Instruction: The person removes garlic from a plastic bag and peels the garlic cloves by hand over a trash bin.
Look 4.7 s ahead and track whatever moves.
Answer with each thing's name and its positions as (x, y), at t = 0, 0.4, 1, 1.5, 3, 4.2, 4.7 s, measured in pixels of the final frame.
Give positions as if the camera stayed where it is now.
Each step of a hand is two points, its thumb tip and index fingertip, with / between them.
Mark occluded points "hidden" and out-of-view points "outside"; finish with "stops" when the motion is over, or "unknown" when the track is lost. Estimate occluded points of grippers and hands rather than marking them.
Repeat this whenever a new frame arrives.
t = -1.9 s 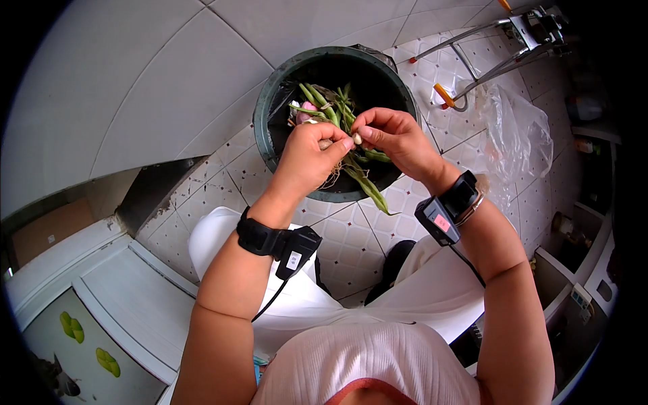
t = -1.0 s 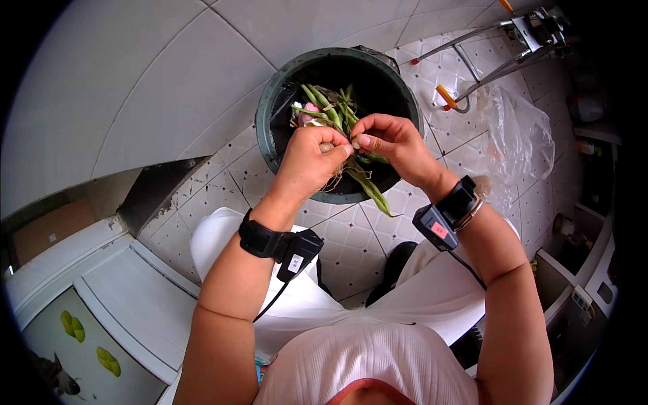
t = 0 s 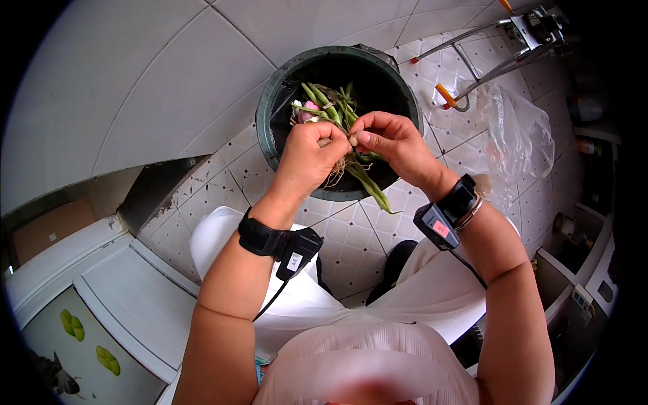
small garlic clove: (353, 140) (364, 127) (355, 135) (355, 132) (355, 127) stops
left hand: (347, 144)/(348, 150) (342, 144)/(342, 148) (350, 140)/(348, 145) (347, 138)/(347, 144) (346, 133)/(345, 140) (339, 135)/(336, 139) (351, 136)/(346, 135)
right hand: (360, 133)/(354, 134) (374, 121)/(363, 119) (361, 141)/(349, 127) (361, 134)/(350, 125) (359, 128)/(348, 123) (361, 124)/(358, 125) (367, 117)/(355, 112)

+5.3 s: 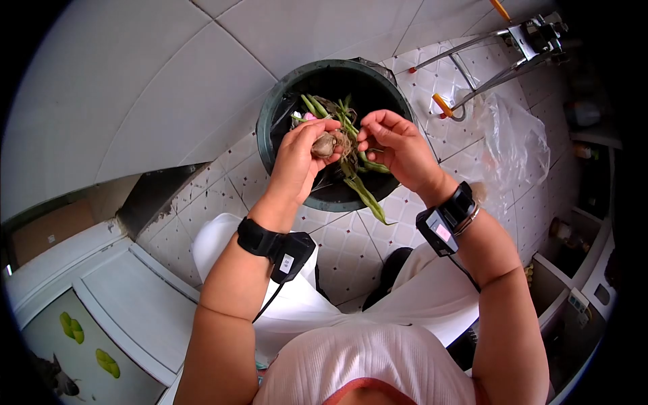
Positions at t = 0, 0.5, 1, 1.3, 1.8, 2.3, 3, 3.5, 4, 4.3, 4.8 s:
garlic bulb with roots: (326, 145) (340, 138) (339, 138) (343, 139) (345, 138) (342, 149) (328, 151) (332, 151) (337, 158) (340, 162) (346, 169)
left hand: (319, 121)/(336, 125) (325, 122)/(339, 126) (325, 127)/(335, 121) (332, 128)/(343, 122) (335, 129)/(342, 130) (359, 152)/(358, 142) (350, 144)/(342, 143) (348, 148)/(345, 147) (350, 157)/(345, 150) (348, 150)/(345, 149) (353, 142)/(356, 151)
right hand: (373, 125)/(362, 122) (348, 148)/(351, 128) (349, 144)/(350, 127) (344, 151)/(347, 129) (349, 144)/(349, 128) (354, 141)/(348, 137) (364, 127)/(351, 127) (356, 141)/(346, 130) (354, 148)/(347, 136) (355, 142)/(343, 136) (364, 133)/(351, 127)

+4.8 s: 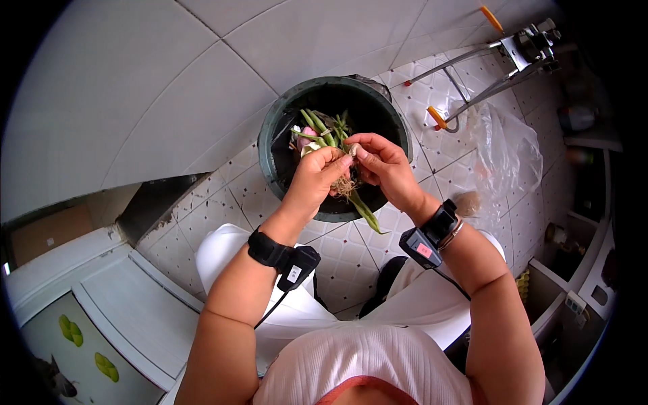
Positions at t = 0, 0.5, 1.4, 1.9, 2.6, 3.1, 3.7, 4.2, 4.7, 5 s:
garlic clove: (354, 151) (349, 150) (347, 158) (345, 155) (347, 166) (353, 150) (348, 158) (346, 159) (355, 151) (351, 158)
left hand: (349, 156)/(352, 165) (343, 153)/(350, 162) (338, 159)/(342, 164) (335, 158)/(339, 165) (338, 163)/(341, 172) (344, 159)/(346, 170) (339, 159)/(345, 168) (338, 163)/(342, 170) (343, 162)/(343, 175) (347, 155)/(347, 163)
right hand: (359, 148)/(347, 142) (357, 148)/(351, 139) (355, 161)/(346, 149) (351, 161)/(343, 149) (350, 170)/(344, 159) (362, 148)/(353, 138) (354, 159)/(345, 151) (351, 161)/(341, 152) (360, 148)/(349, 141) (354, 158)/(344, 150)

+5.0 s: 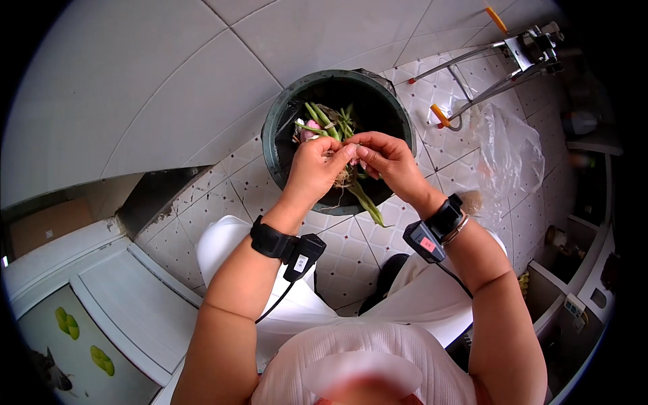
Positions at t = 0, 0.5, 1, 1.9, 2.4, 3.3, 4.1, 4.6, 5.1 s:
left hand: (351, 147)/(351, 155) (346, 148)/(351, 152) (336, 141)/(345, 144) (350, 148)/(348, 148) (349, 155)/(346, 157) (353, 159)/(349, 159) (350, 157)/(343, 159) (340, 156)/(334, 157) (349, 149)/(343, 154)
right hand: (359, 151)/(349, 142) (354, 163)/(361, 144) (360, 150)/(359, 138) (371, 135)/(353, 138) (365, 144)/(351, 144) (364, 143)/(357, 145) (369, 141)/(359, 142) (364, 145)/(355, 146) (361, 149)/(359, 152)

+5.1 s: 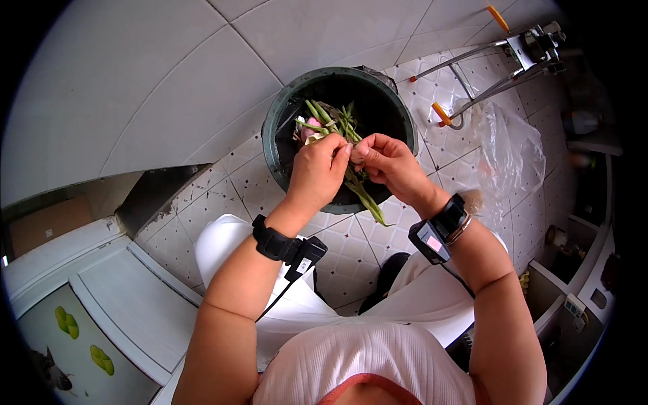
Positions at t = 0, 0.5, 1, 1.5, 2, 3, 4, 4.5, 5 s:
left hand: (351, 147)/(345, 152) (342, 149)/(336, 154) (357, 158)/(352, 158) (353, 160)/(349, 161) (339, 150)/(332, 152) (356, 156)/(350, 156) (338, 149)/(333, 151) (351, 157)/(346, 153) (355, 158)/(348, 155)

